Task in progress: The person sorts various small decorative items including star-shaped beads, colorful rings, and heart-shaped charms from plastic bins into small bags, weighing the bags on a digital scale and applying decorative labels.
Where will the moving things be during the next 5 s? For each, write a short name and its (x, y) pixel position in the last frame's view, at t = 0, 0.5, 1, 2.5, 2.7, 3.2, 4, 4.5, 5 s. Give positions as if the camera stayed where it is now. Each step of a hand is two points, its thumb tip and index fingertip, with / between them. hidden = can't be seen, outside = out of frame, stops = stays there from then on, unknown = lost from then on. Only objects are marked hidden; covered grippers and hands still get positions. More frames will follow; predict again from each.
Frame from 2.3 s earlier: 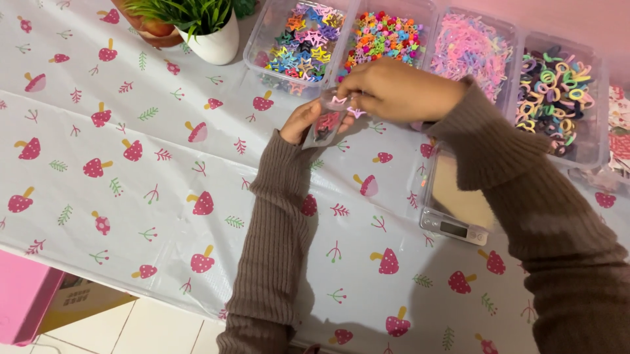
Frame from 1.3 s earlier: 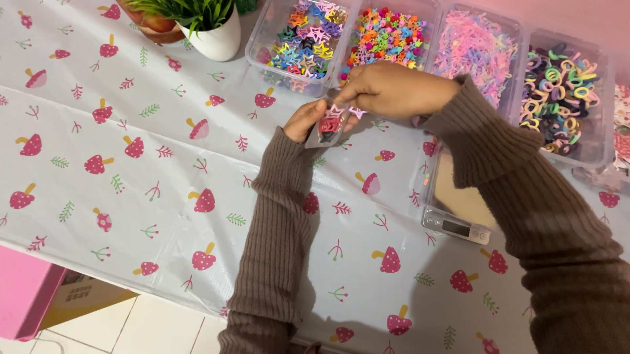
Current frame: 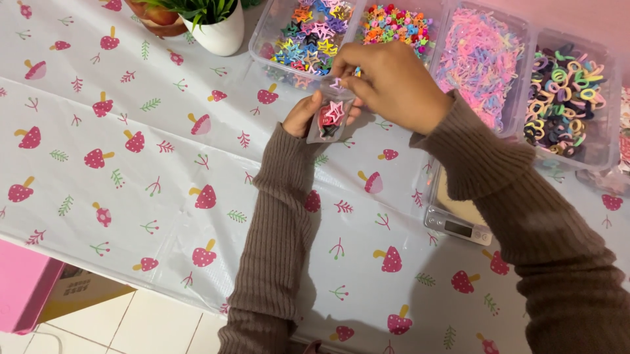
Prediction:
clear holographic zip bag: (330, 116) (330, 118) (328, 113) (328, 115) (326, 115) (329, 118) (329, 116) (378, 120) (476, 166)
lilac star hair clip: (338, 87) (336, 90) (333, 98) (329, 112) (327, 112) (331, 117) (325, 122) (374, 122) (471, 169)
left hand: (320, 92)/(354, 98) (322, 93)/(359, 105) (314, 90)/(347, 88) (317, 90)/(360, 94) (316, 91)/(363, 87) (321, 91)/(354, 100) (314, 89)/(371, 110) (361, 87)/(392, 93) (466, 137)/(446, 160)
right hand: (348, 79)/(338, 78) (343, 83)/(336, 84) (348, 90)/(332, 83) (349, 101)/(329, 86) (350, 103)/(327, 86) (354, 103)/(332, 88) (353, 113)/(318, 83) (400, 103)/(400, 72) (496, 153)/(514, 134)

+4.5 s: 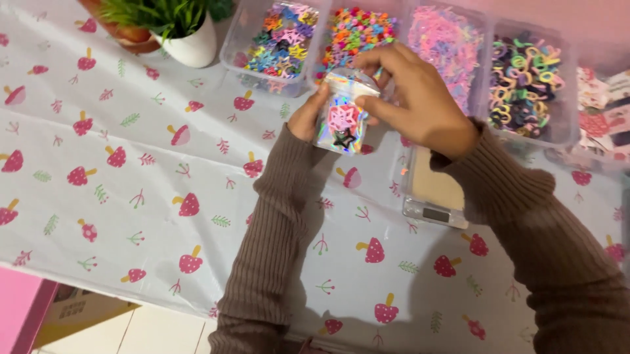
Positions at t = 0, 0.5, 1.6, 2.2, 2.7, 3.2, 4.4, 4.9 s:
clear holographic zip bag: (345, 115) (446, 152) (463, 184) (465, 186) (540, 168) outside outside outside
lilac star hair clip: (342, 118) (431, 153) (443, 184) (447, 187) (505, 167) outside hidden hidden
left hand: (326, 86)/(359, 90) (421, 123)/(408, 147) (437, 153)/(429, 169) (446, 156)/(435, 173) (400, 132)/(404, 154) (305, 103)/(315, 111) (309, 105)/(316, 118) (310, 107)/(312, 118)
right hand: (361, 97)/(357, 68) (452, 136)/(465, 116) (459, 151)/(455, 161) (452, 155)/(450, 156) (529, 153)/(531, 152) outside outside outside

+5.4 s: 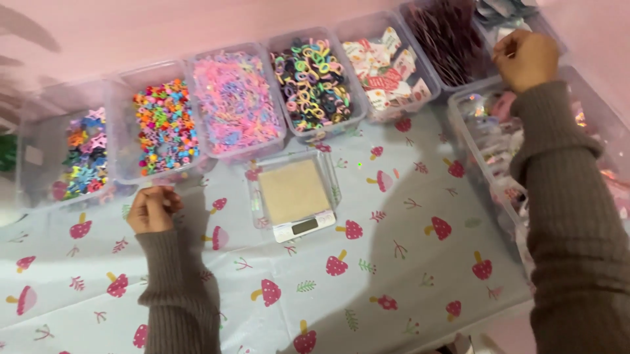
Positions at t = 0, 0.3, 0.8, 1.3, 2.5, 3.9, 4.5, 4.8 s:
pink holographic zip bag: hidden hidden hidden (244, 211) (228, 201) (231, 164) (220, 183) (221, 179)
left hand: (159, 195)/(168, 200) (159, 187)/(174, 191) (158, 183)/(168, 187) (222, 187)/(250, 181) (220, 183)/(203, 159) (237, 190)/(239, 182) (232, 191)/(240, 185) (235, 197)/(241, 193)
right hand: (498, 56)/(496, 54) (488, 46)/(479, 46) (421, 25)/(412, 32) (257, 176)/(242, 182) (233, 166)/(222, 163) (240, 183)/(232, 169) (236, 191)/(220, 181) (241, 196)/(225, 185)

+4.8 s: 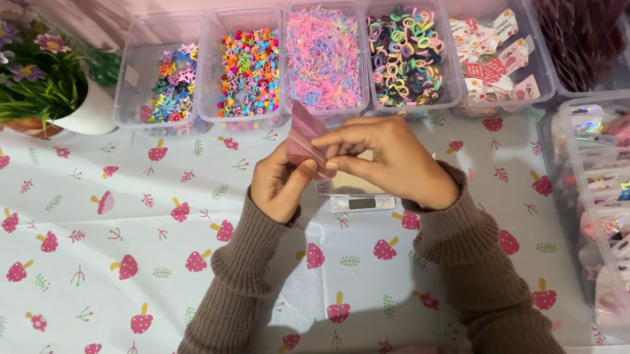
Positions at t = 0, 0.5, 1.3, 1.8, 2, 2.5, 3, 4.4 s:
pink holographic zip bag: (310, 141) (313, 124) (297, 147) (293, 141) (294, 140) (292, 138) (314, 145) (315, 165)
left hand: (316, 161)/(322, 159) (302, 151)/(300, 144) (305, 155)/(300, 162) (304, 158)/(314, 165) (303, 159)/(304, 174) (300, 161)/(302, 178) (333, 171)/(295, 113) (311, 177)/(335, 152)
right hand: (328, 162)/(316, 147) (328, 162)/(313, 134) (314, 162)/(304, 148) (316, 154)/(303, 147) (312, 153)/(305, 156) (309, 152)/(304, 158) (323, 143)/(314, 141) (321, 169)/(321, 180)

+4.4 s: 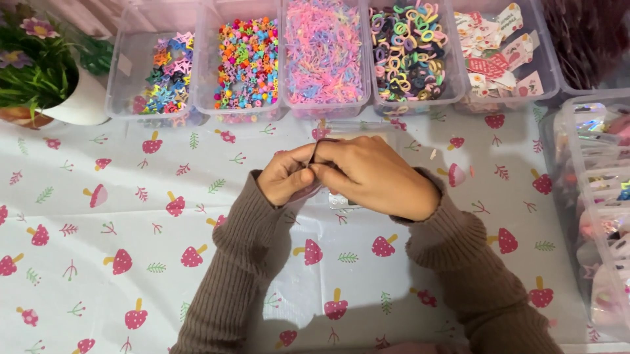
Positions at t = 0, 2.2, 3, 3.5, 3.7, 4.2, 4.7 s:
pink holographic zip bag: (315, 160) (273, 159) (288, 161) (292, 175) (291, 175) (296, 178) (284, 177)
white thank you label: hidden hidden (297, 124) (291, 153) (292, 156) (292, 159) (292, 164)
left hand: (310, 172)/(336, 147) (255, 150)/(294, 134) (273, 148)/(308, 143) (283, 156)/(314, 153) (286, 154)/(315, 154) (288, 152)/(311, 149) (276, 151)/(314, 160)

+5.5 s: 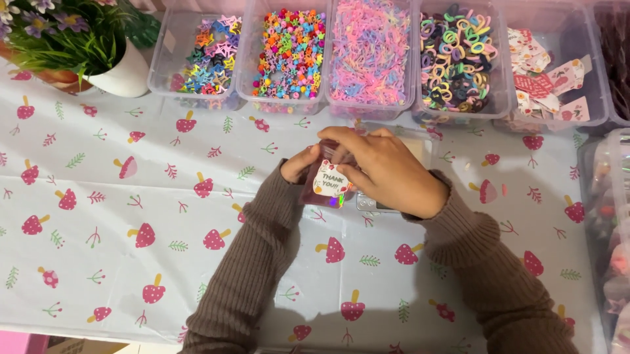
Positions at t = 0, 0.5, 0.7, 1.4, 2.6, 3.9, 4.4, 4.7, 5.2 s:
pink holographic zip bag: (328, 177) (326, 172) (325, 168) (329, 158) (325, 156) (324, 156) (323, 156) (325, 159) (325, 166)
white thank you label: (331, 180) (326, 183) (324, 180) (323, 173) (320, 171) (320, 170) (321, 168) (321, 171) (321, 177)
small bunch of yellow and dark hair ties: hidden hidden hidden hidden (461, 61) (333, 114) (324, 127) (331, 143) (332, 147)
left hand: (323, 144)/(357, 157) (315, 139)/(352, 150) (312, 135)/(353, 145) (311, 142)/(353, 141) (306, 141)/(352, 137) (310, 133)/(348, 134) (318, 130)/(350, 127) (322, 134)/(347, 142) (325, 138)/(349, 150)
right hand: (342, 168)/(321, 137) (340, 163)/(318, 131) (341, 164)/(322, 129) (459, 83)/(445, 71) (462, 67)/(464, 57) (344, 122)/(334, 122) (334, 132)/(327, 134) (343, 148)/(335, 145) (333, 142)/(332, 143)

